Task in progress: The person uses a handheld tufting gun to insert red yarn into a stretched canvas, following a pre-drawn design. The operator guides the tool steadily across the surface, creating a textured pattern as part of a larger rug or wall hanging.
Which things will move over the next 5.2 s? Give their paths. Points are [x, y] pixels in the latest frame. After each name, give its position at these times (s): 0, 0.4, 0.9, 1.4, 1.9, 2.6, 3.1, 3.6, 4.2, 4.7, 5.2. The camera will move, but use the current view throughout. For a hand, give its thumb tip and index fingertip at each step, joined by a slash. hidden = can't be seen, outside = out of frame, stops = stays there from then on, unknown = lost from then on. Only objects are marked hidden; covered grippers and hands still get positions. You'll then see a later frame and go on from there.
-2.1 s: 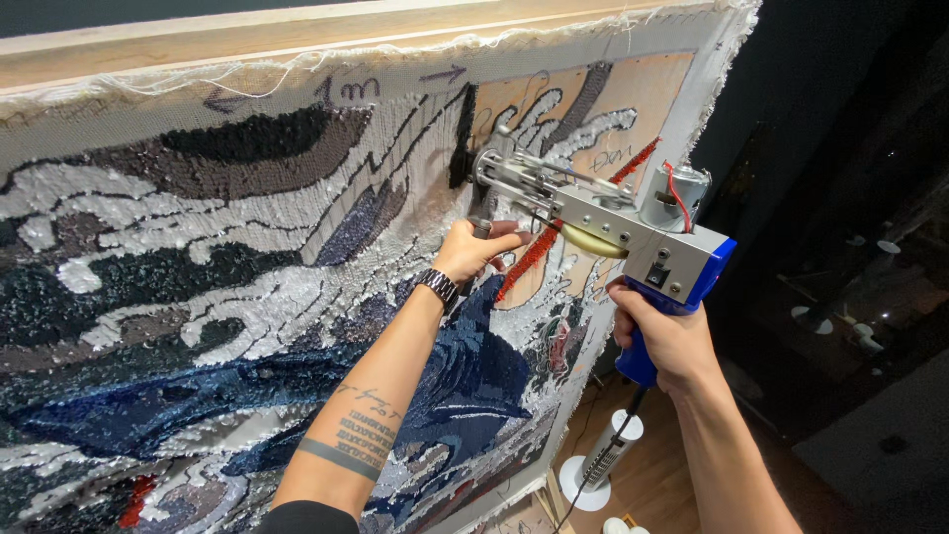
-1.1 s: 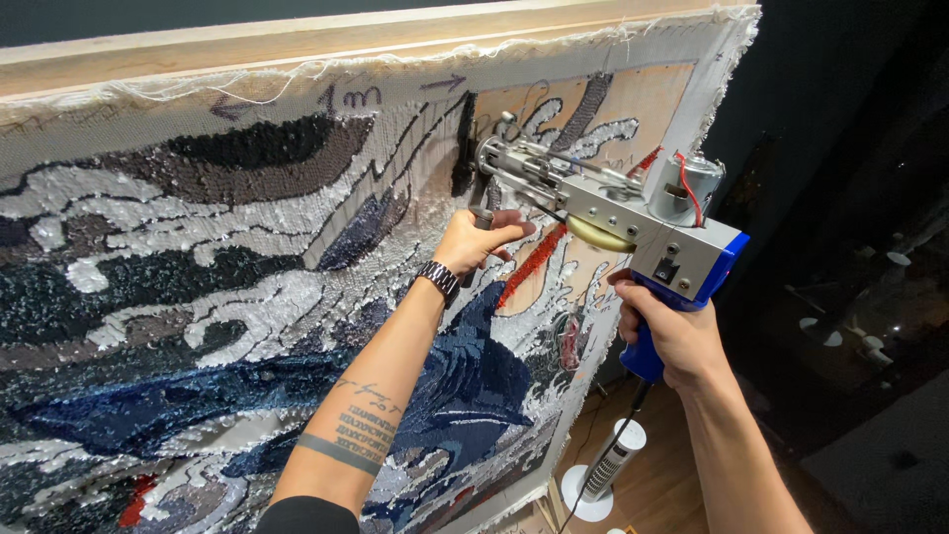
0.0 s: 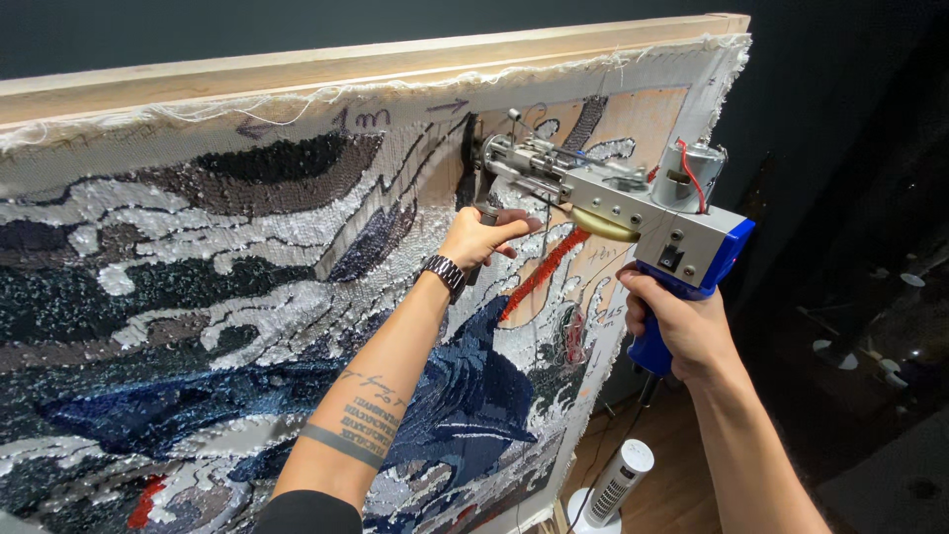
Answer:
silver and blue tufting gun: [635, 212] [641, 206] [650, 199] [658, 202] [699, 221] [660, 274] [651, 275] [626, 262] [593, 268] [602, 259] [614, 247]
left hand: [536, 228]/[522, 215] [538, 219]/[524, 207] [543, 210]/[529, 199] [549, 211]/[544, 189] [571, 222]/[571, 216] [559, 287]/[551, 277] [557, 289]/[549, 281] [547, 274]/[538, 267] [535, 265]/[527, 257] [534, 263]/[525, 257] [535, 255]/[530, 246]
right hand: [624, 275]/[622, 277] [625, 269]/[624, 272] [633, 265]/[630, 266] [639, 265]/[634, 266] [683, 289]/[677, 279] [653, 331]/[657, 345] [646, 335]/[645, 335] [622, 317]/[624, 320] [598, 312]/[624, 284] [603, 313]/[599, 314] [610, 302]/[608, 304]

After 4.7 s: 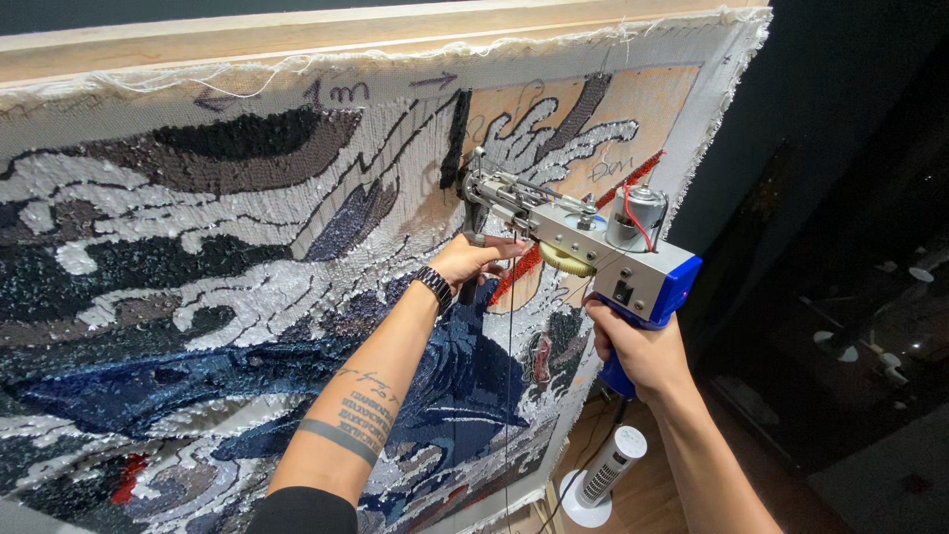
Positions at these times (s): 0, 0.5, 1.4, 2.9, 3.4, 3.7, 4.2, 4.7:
silver and blue tufting gun: [593, 249] [606, 237] [611, 237] [625, 209] [632, 202] [639, 193] [646, 189] [666, 197]
left hand: [522, 250]/[515, 243] [524, 243]/[520, 232] [519, 243]/[520, 226] [525, 216]/[522, 200] [531, 205]/[525, 190] [532, 198]/[526, 181] [533, 197]/[532, 177] [549, 199]/[550, 196]
right hand: [591, 306]/[586, 307] [598, 296]/[596, 297] [604, 296]/[603, 295] [616, 273]/[614, 274] [621, 271]/[620, 268] [626, 264]/[623, 262] [628, 261]/[628, 259] [655, 268]/[645, 247]

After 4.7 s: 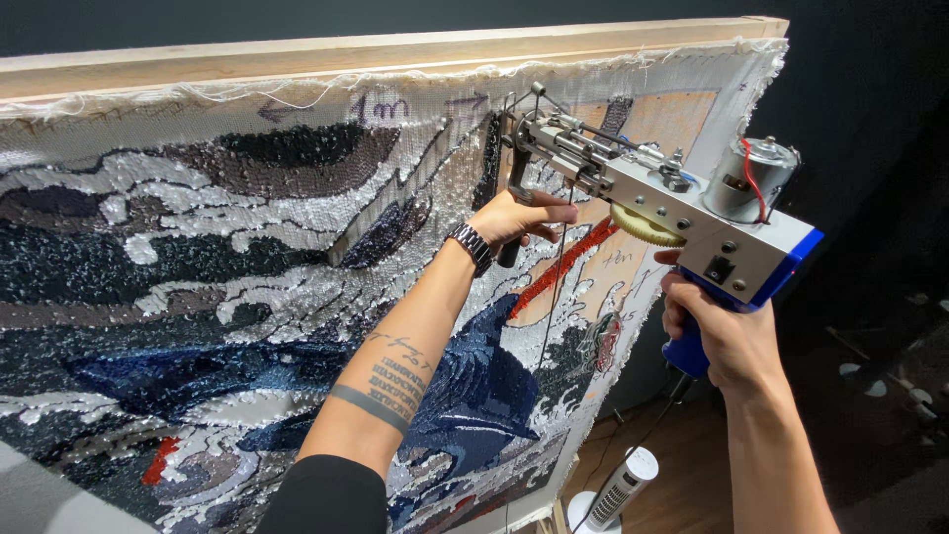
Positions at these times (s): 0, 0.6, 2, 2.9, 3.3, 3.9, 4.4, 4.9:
silver and blue tufting gun: [682, 215] [693, 272] [643, 268] [627, 256] [628, 251] [630, 246] [634, 239] [638, 232]
left hand: [570, 213]/[571, 210] [577, 266]/[579, 259] [555, 277]/[547, 269] [546, 264]/[539, 258] [543, 256]/[540, 251] [543, 255]/[545, 241] [543, 247]/[539, 243] [544, 237]/[531, 245]
right hand: [670, 281]/[661, 261] [678, 328]/[677, 318] [631, 320]/[634, 328] [619, 312]/[615, 315] [620, 306]/[620, 309] [618, 301]/[617, 304] [625, 297]/[622, 299] [626, 289]/[624, 293]

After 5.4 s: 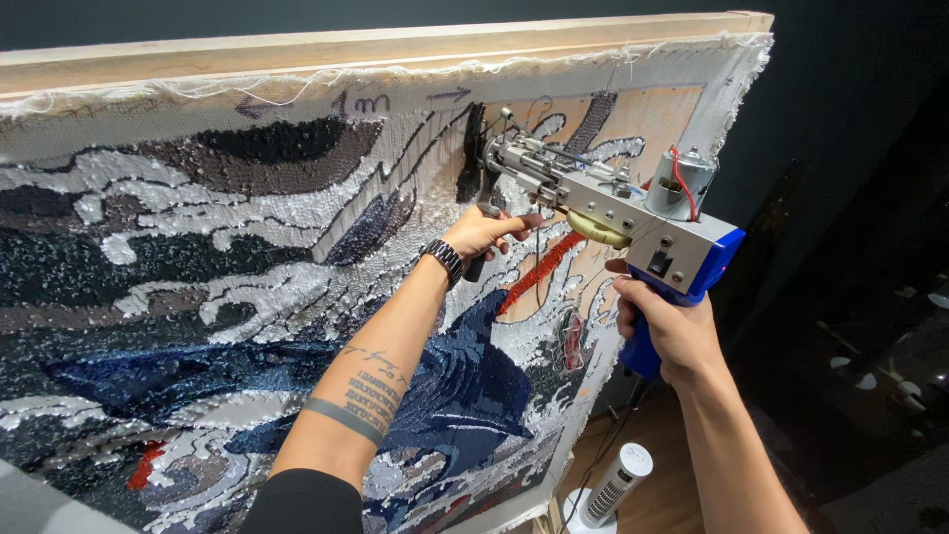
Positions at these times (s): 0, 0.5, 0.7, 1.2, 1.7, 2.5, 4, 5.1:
silver and blue tufting gun: [629, 220] [635, 213] [633, 210] [639, 203] [643, 198] [653, 199] [673, 272] [651, 265]
left hand: [536, 222]/[519, 235] [534, 217]/[521, 229] [537, 215]/[521, 227] [541, 208]/[524, 222] [544, 198]/[525, 213] [555, 206]/[546, 191] [569, 279]/[556, 268] [558, 284]/[548, 274]
right hand: [616, 282]/[617, 285] [619, 271]/[617, 270] [617, 273]/[615, 268] [620, 269]/[619, 267] [625, 265]/[623, 264] [632, 264]/[628, 257] [659, 331]/[663, 346] [634, 322]/[644, 333]

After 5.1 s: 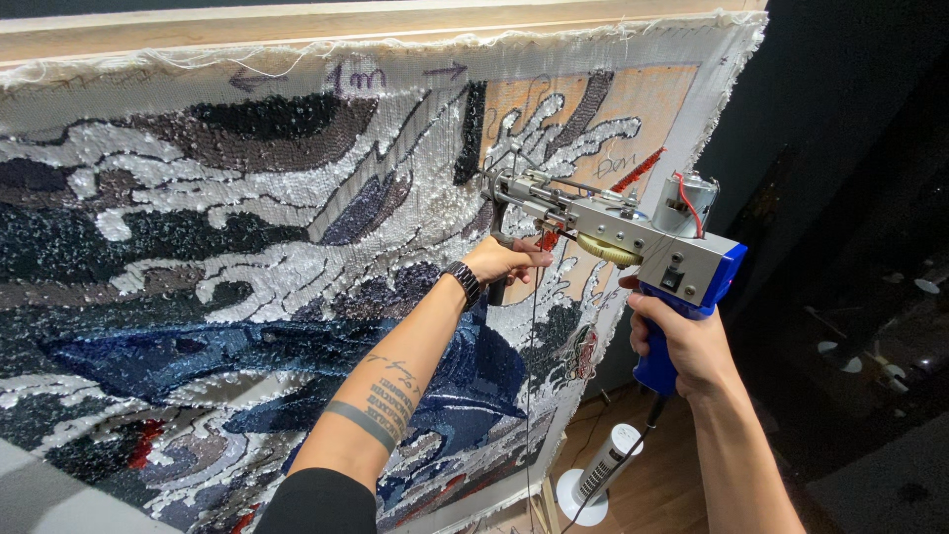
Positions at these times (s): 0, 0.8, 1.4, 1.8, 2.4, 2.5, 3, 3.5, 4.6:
silver and blue tufting gun: [641, 242] [592, 231] [609, 219] [605, 216] [612, 216] [611, 216] [612, 206] [616, 199] [628, 184]
left hand: [549, 262]/[540, 253] [535, 239]/[526, 234] [537, 231]/[534, 217] [531, 228]/[527, 214] [536, 220]/[533, 208] [534, 220]/[531, 208] [529, 213]/[527, 202] [532, 208]/[532, 194] [535, 193]/[535, 178]
right hand: [623, 295]/[632, 305] [592, 281]/[596, 294] [602, 276]/[600, 277] [598, 275]/[597, 276] [595, 272]/[601, 276] [599, 274]/[604, 277] [594, 267]/[593, 268] [599, 261]/[597, 263] [610, 249]/[606, 242]

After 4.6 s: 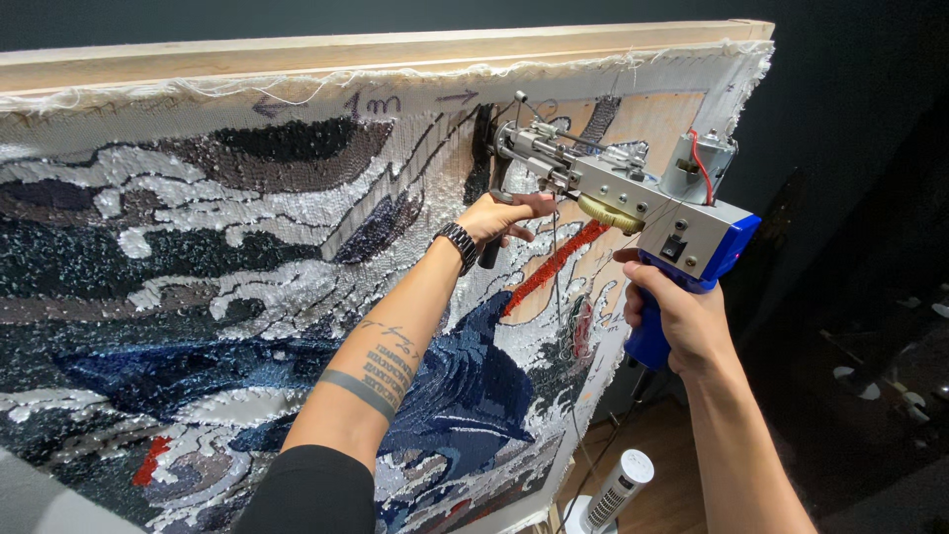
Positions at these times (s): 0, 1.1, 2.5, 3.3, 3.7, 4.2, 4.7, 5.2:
silver and blue tufting gun: [642, 203] [669, 187] [661, 273] [620, 250] [622, 247] [623, 238] [625, 232] [631, 222]
left hand: [548, 212]/[547, 197] [564, 205]/[562, 191] [562, 279]/[558, 274] [543, 260]/[539, 255] [544, 256]/[540, 246] [546, 248]/[542, 236] [547, 235]/[543, 224] [549, 231]/[545, 218]
right hand: [625, 268]/[620, 261] [650, 250]/[644, 241] [653, 326]/[656, 337] [613, 305]/[622, 316] [613, 302]/[614, 306] [615, 295]/[612, 297] [617, 287]/[613, 286] [622, 280]/[619, 282]

